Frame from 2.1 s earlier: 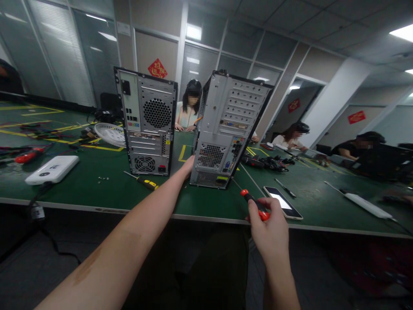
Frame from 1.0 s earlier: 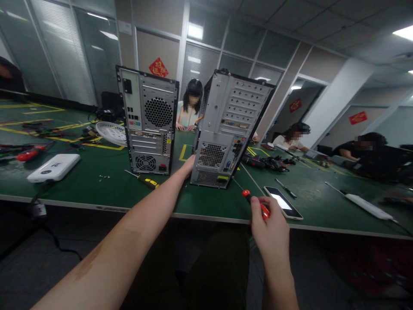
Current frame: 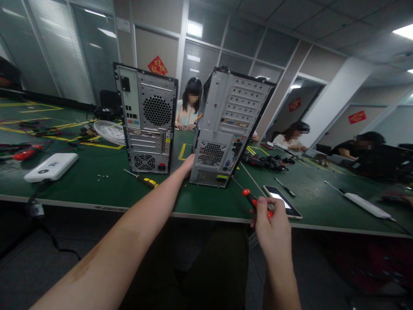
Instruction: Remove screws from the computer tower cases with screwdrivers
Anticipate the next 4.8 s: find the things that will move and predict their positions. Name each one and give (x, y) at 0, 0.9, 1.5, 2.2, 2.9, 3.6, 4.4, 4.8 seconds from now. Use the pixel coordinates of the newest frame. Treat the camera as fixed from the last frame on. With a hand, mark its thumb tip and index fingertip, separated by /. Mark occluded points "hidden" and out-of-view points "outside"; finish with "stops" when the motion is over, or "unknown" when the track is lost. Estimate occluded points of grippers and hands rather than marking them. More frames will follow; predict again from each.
right hand: (255, 196)/(259, 202) (249, 201)/(258, 201) (251, 204)/(258, 200) (254, 196)/(254, 205) (247, 204)/(255, 204) (249, 201)/(253, 208) (242, 201)/(242, 198) (244, 199)/(245, 199)

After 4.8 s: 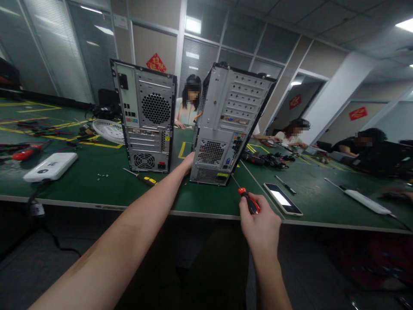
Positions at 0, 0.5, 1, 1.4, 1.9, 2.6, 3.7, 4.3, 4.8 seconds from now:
red and black screwdriver: (244, 195) (248, 196) (203, 203) (201, 203) (203, 203) (221, 202) (241, 200) (216, 198) (214, 198)
right hand: (244, 196)/(245, 197) (247, 199)/(252, 202) (206, 209)/(205, 207) (202, 208)/(201, 207) (205, 207)/(205, 207) (224, 205)/(226, 207) (245, 202)/(247, 205) (219, 203)/(219, 200) (218, 206)/(215, 198)

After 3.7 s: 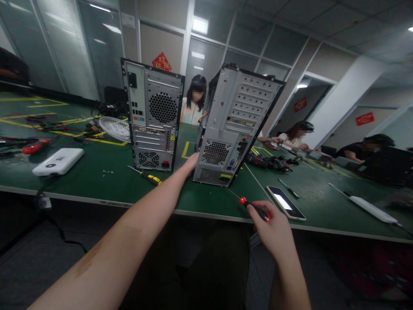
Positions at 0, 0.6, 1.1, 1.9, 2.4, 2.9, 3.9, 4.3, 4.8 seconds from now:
red and black screwdriver: (245, 202) (220, 199) stops
right hand: (248, 204)/(250, 207) (222, 204)/(222, 201) (221, 207)/(218, 199) stops

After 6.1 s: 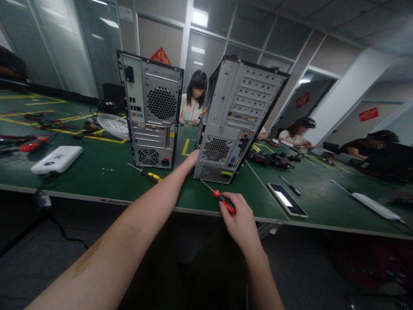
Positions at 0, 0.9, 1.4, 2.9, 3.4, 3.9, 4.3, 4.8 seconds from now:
right hand: (222, 202)/(220, 196) (222, 202)/(219, 196) (223, 202)/(220, 196) (222, 202)/(220, 197) (222, 202)/(220, 198) (220, 202)/(218, 198) (219, 202)/(217, 198) (213, 205)/(212, 199)

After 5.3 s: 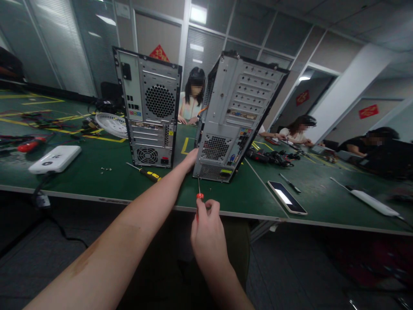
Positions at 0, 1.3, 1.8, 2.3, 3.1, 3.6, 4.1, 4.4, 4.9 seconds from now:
right hand: (202, 218)/(196, 200) (197, 217)/(190, 204) (197, 213)/(195, 206) (193, 211)/(194, 204) (195, 213)/(194, 208) (194, 216)/(193, 203) (193, 228)/(185, 210) (190, 227)/(185, 211) (193, 219)/(188, 210)

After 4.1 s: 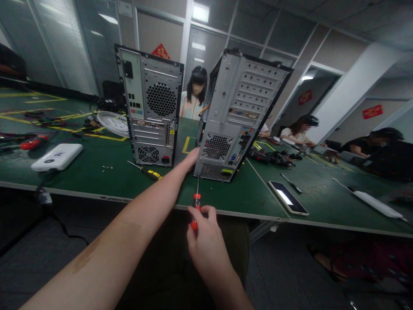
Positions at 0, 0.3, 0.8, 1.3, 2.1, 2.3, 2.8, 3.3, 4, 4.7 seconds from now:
right hand: (194, 227)/(186, 209) (190, 226)/(186, 210) (194, 218)/(189, 209) (195, 228)/(186, 217) (194, 229)/(187, 215) (194, 229)/(186, 218) (198, 230)/(187, 213) (197, 230)/(189, 215) (197, 228)/(188, 214) (201, 230)/(190, 215)

